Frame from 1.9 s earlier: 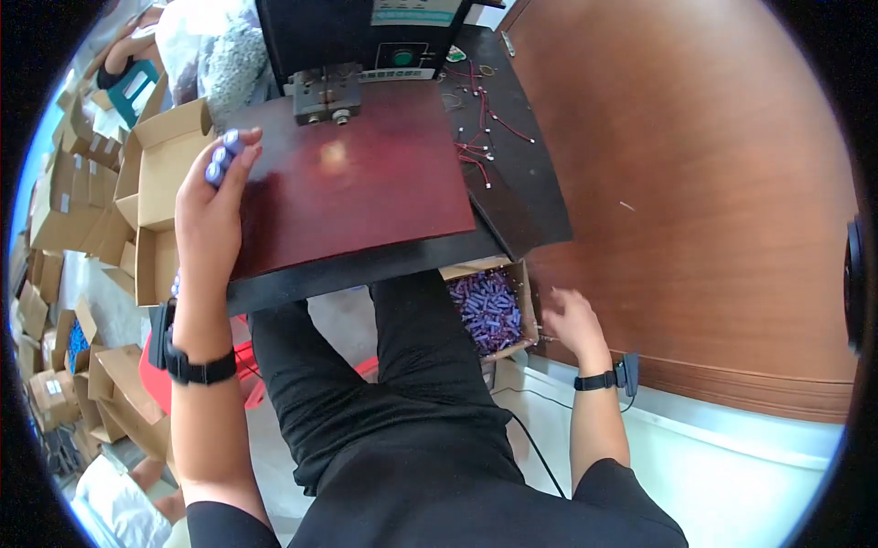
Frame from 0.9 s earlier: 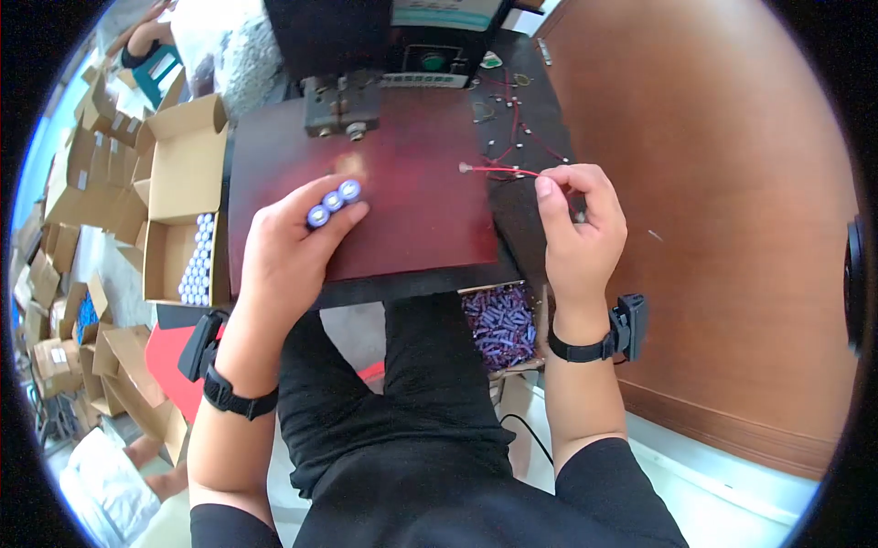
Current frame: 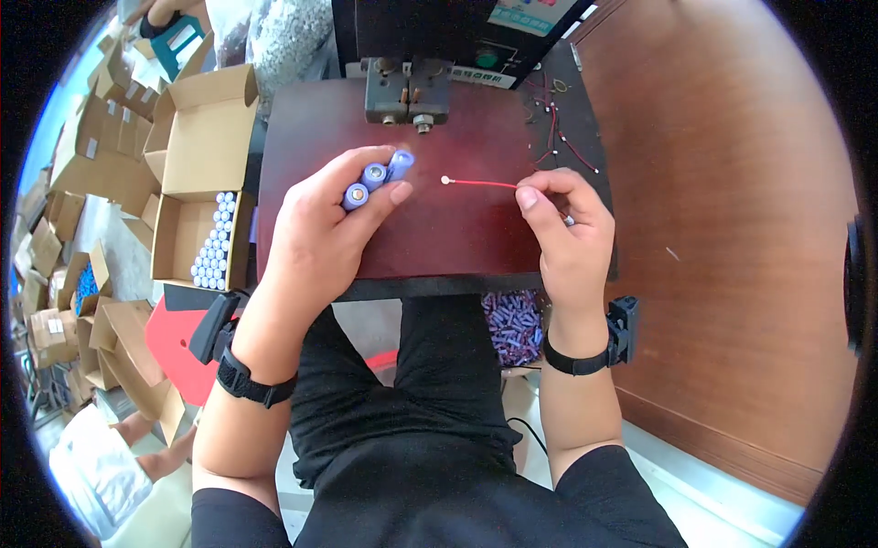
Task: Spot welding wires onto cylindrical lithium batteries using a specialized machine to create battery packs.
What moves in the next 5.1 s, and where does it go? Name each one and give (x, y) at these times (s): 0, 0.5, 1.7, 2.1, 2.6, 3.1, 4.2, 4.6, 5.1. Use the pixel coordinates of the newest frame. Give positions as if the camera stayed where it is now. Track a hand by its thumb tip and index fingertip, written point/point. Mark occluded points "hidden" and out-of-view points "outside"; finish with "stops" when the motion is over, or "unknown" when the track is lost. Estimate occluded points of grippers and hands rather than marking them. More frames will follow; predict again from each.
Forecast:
purple cylindrical battery: (399, 164) (372, 270) (372, 174) (389, 136) (395, 131) stops
purple cylindrical battery: (373, 177) (331, 270) (353, 185) (369, 146) (375, 139) stops
purple cylindrical battery: (355, 197) (313, 288) (337, 198) (355, 159) (362, 150) (363, 153) (368, 152) stops
red and black wire lead: (508, 185) (532, 241) (488, 188) (465, 161) (463, 164) (460, 176) (460, 206) stops
left hand: (403, 190)/(389, 163) (359, 271)/(384, 233) (380, 194)/(372, 170) (394, 155)/(380, 135) (398, 147)/(383, 138) (395, 148)/(379, 145) (390, 154)/(383, 138) stops
right hand: (522, 193)/(524, 192) (596, 235)/(587, 222) (491, 179)/(485, 174) (467, 143)/(461, 138) (466, 140)/(461, 139) (466, 146)/(466, 127) (471, 199)/(467, 188) stops

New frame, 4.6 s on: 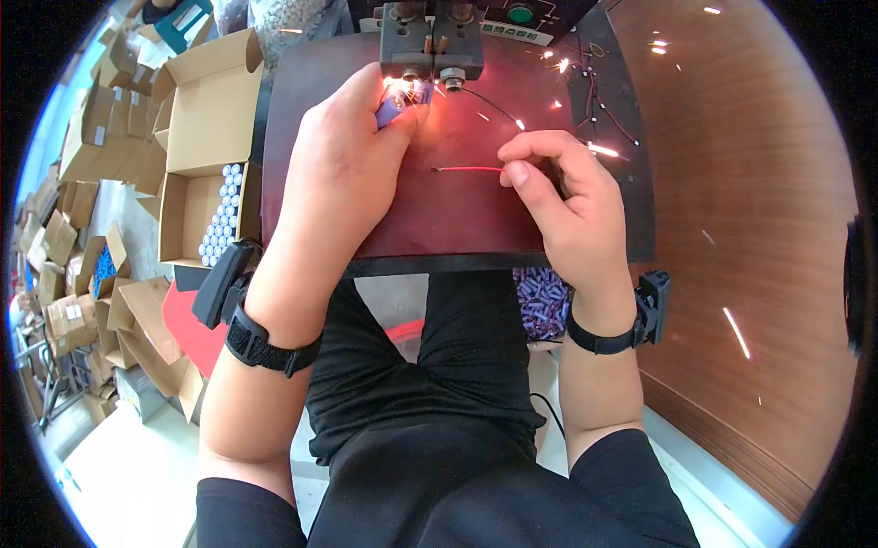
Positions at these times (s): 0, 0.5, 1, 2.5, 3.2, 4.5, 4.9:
purple cylindrical battery: (420, 93) (421, 91) (407, 141) (425, 90) (420, 91) (452, 418) (466, 366)
purple cylindrical battery: (394, 100) (396, 100) (373, 155) hidden hidden hidden hidden
purple cylindrical battery: (387, 114) (389, 116) (359, 170) (394, 108) (389, 110) (423, 429) (421, 381)
red and black wire lead: (497, 167) (491, 168) (484, 175) (480, 91) (466, 95) hidden hidden
left hand: (412, 112)/(407, 97) (412, 114)/(404, 96) (400, 165)/(410, 134) (426, 112)/(409, 91) (424, 110)/(404, 90) (457, 411)/(436, 415) (440, 353)/(466, 333)
right hand: (510, 168)/(503, 155) (505, 167)/(496, 155) (498, 176)/(505, 165) (491, 97)/(499, 90) (479, 105)/(482, 96) (454, 432)/(469, 421) (483, 376)/(499, 352)

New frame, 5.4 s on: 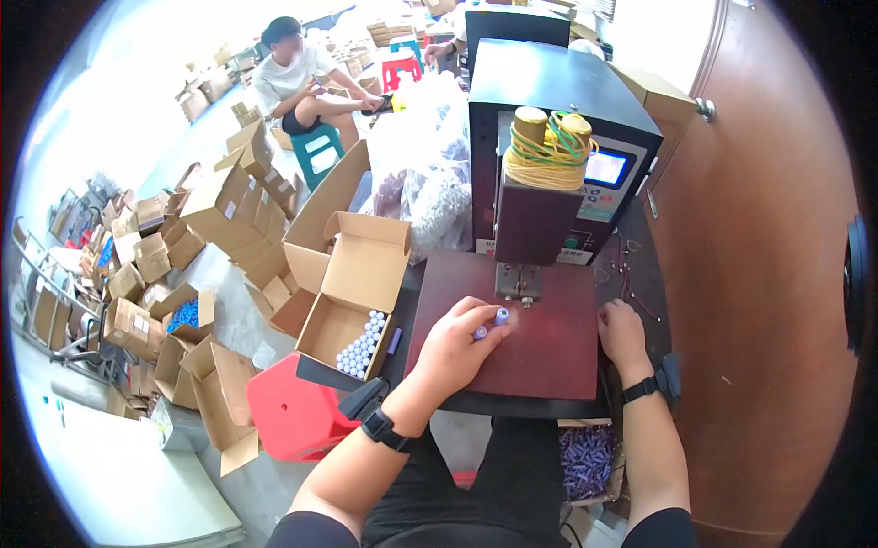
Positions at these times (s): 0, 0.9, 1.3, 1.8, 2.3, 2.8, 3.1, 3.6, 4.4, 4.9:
red and black wire lead: hidden (634, 270) (630, 295) (570, 336) (592, 342) (619, 335) (619, 335) (619, 335) hidden hidden
red and black wire lead: hidden hidden hidden hidden hidden hidden hidden hidden (674, 311) (695, 292)
right hand: (598, 321)/(602, 317) (647, 284)/(651, 285) (644, 310)/(644, 306) (581, 340)/(584, 328) (617, 312)/(620, 308) (640, 294)/(643, 286) (653, 319)/(654, 306) (653, 329)/(651, 313) (697, 304)/(697, 306) (716, 306)/(719, 306)

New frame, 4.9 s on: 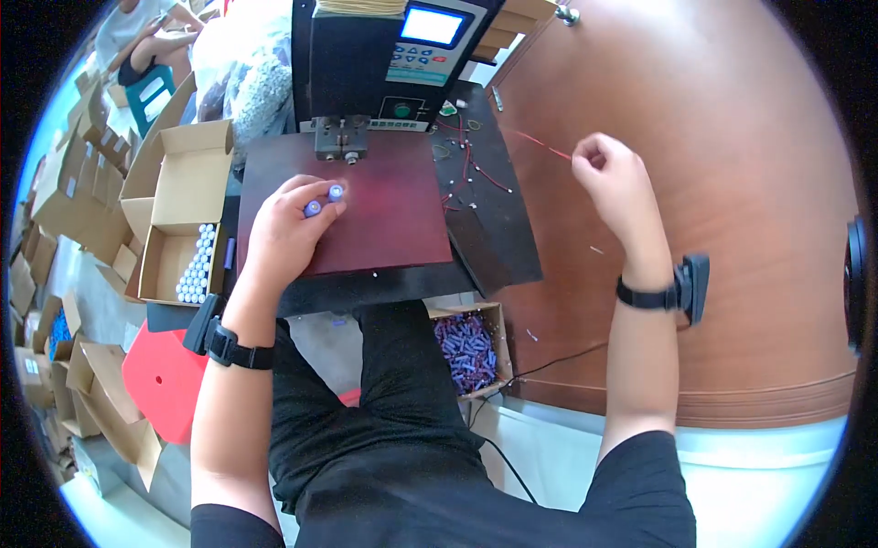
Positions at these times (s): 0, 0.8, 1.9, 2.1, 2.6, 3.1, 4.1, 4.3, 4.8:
purple cylindrical battery: (336, 193) (339, 201) (342, 172) (342, 170) (342, 167) (340, 167) (331, 185) (337, 187) (338, 173)
purple cylindrical battery: (313, 208) (315, 217) (325, 189) (325, 188) (324, 184) (324, 181) (313, 205) (314, 209) (314, 188)
red and black wire lead: (551, 148) (413, 218) (418, 167) (416, 164) (414, 165) (418, 162) (404, 179) (409, 188) (427, 173)
left hand: (341, 208)/(331, 189) (341, 211)/(336, 193) (343, 183)/(334, 171) (345, 184)/(328, 171) (343, 181)/(326, 170) (348, 177)/(331, 159) (340, 201)/(337, 172) (339, 201)/(333, 170) (335, 189)/(326, 173)
right hand: (577, 160)/(581, 162) (427, 222)/(432, 209) (437, 178)/(441, 172) (432, 175)/(438, 169) (431, 175)/(437, 170) (437, 171)/(440, 166) (423, 184)/(428, 180) (431, 188)/(433, 183) (448, 173)/(451, 167)

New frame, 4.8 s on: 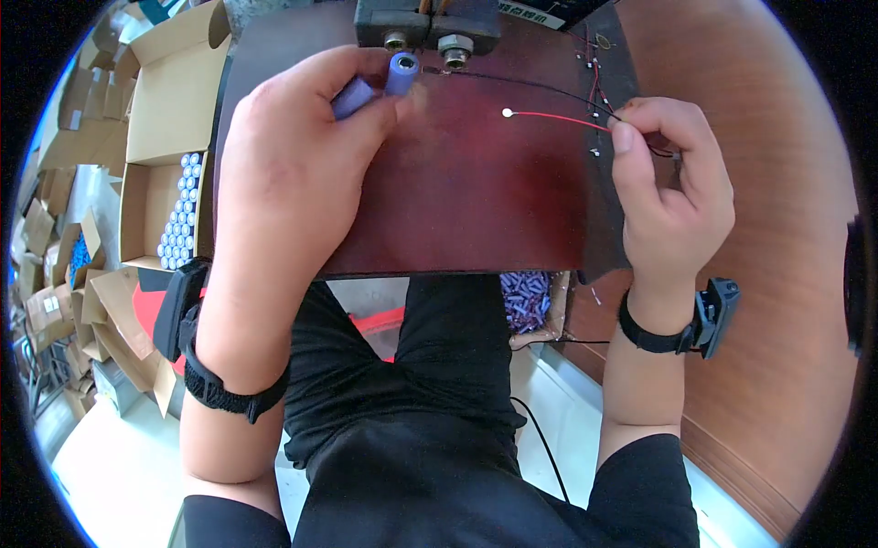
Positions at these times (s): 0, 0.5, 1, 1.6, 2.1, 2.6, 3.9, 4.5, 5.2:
purple cylindrical battery: (401, 74) (414, 69) (411, 63) (403, 109) (410, 122) (412, 80) (422, 65) (631, 328) hidden
purple cylindrical battery: (351, 99) (358, 93) (351, 88) (347, 138) (345, 148) (361, 106) (371, 95) (317, 128) (302, 153)
red and black wire lead: (579, 112) (578, 95) (582, 93) (557, 107) (557, 112) (532, 73) (527, 72) hidden hidden
left hand: (393, 103)/(377, 72) (400, 104)/(395, 73) (399, 99)/(382, 71) (397, 139)/(377, 90) (388, 161)/(402, 114) (403, 109)/(390, 65) (396, 112)/(386, 75) (336, 152)/(329, 95) (308, 174)/(302, 121)
right hand: (616, 125)/(629, 120) (621, 105)/(625, 89) (629, 110)/(635, 89) (588, 149)/(586, 106) (587, 122)/(582, 96) (569, 81)/(565, 63) (564, 86)/(562, 67) (665, 337)/(665, 329) (586, 121)/(583, 112)

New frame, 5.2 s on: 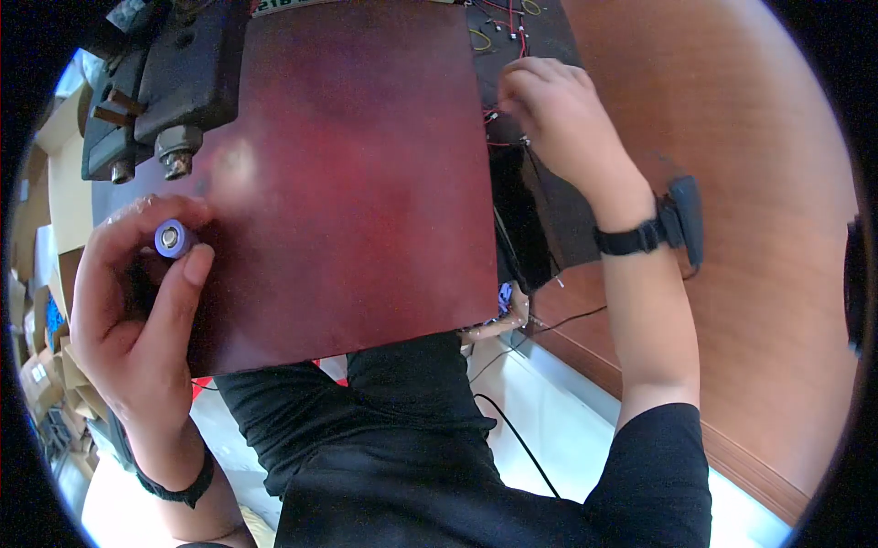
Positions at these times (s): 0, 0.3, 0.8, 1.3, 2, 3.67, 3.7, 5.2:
purple cylindrical battery: (174, 240) (174, 261) (216, 208) (245, 153) (261, 141) (268, 157) (266, 167) (268, 122)
red and black wire lead: (494, 115) (576, 75) (552, 99) (433, 216) (434, 142) (418, 136) (435, 150) (376, 91)
left hand: (187, 258)/(165, 206) (188, 270)/(171, 224) (229, 224)/(212, 184) (248, 184)/(225, 146) (247, 176)/(238, 138) (262, 205)/(235, 160) (262, 215)/(231, 162) (242, 168)/(229, 125)
right hand: (514, 103)/(510, 92) (610, 89)/(610, 72) (604, 114)/(594, 101) (478, 218)/(482, 199) (488, 140)/(475, 132) (472, 169)/(485, 118) (467, 172)/(482, 125) (384, 114)/(391, 93)

